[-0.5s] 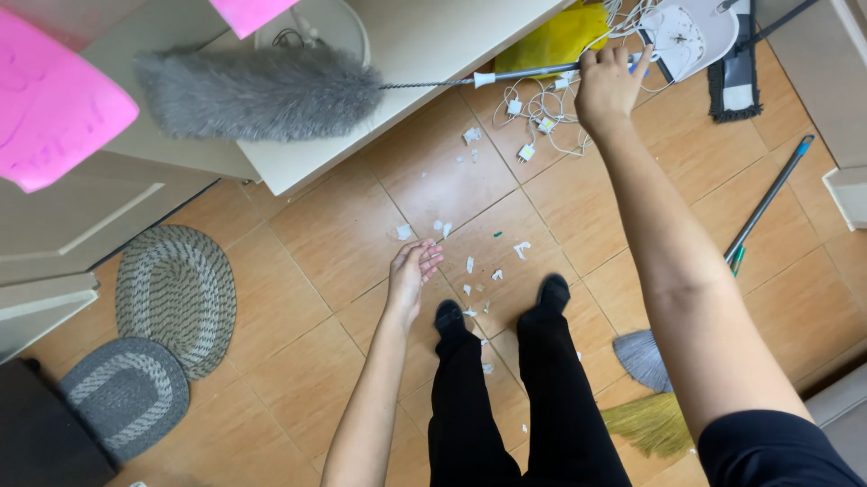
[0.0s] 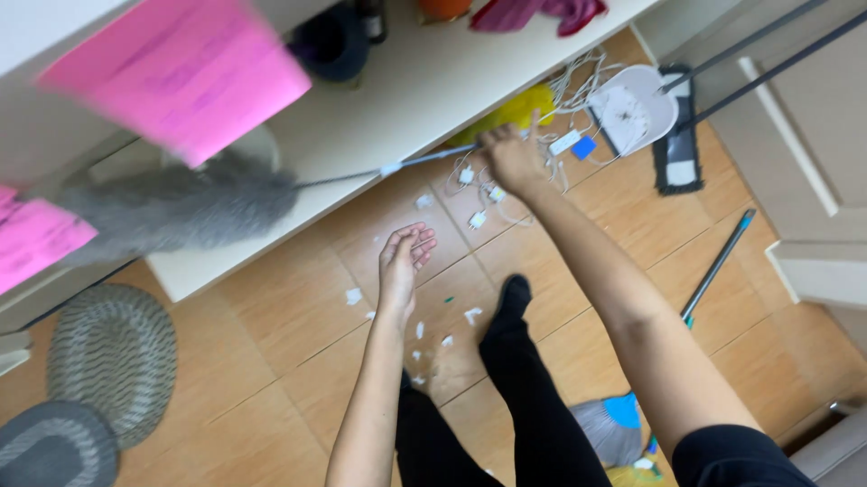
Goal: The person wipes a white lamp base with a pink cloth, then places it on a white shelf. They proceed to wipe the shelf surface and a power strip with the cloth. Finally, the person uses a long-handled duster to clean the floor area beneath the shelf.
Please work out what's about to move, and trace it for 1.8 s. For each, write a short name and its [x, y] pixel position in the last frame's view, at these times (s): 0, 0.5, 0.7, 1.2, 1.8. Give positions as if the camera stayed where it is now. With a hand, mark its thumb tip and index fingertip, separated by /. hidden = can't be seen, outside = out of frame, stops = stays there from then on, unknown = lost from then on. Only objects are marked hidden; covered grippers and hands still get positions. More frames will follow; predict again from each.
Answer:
pink cloth: [539, 12] [520, 16] [507, 42] [499, 135] [393, 108]
left hand: [413, 233]/[422, 228] [464, 203]/[469, 199] [469, 197]/[474, 194] [491, 151]/[489, 147] [471, 157]/[447, 132]
right hand: [486, 149]/[482, 135] [545, 58]/[551, 17] [548, 77]/[539, 62] [529, 180]/[523, 150] [540, 237]/[534, 226]

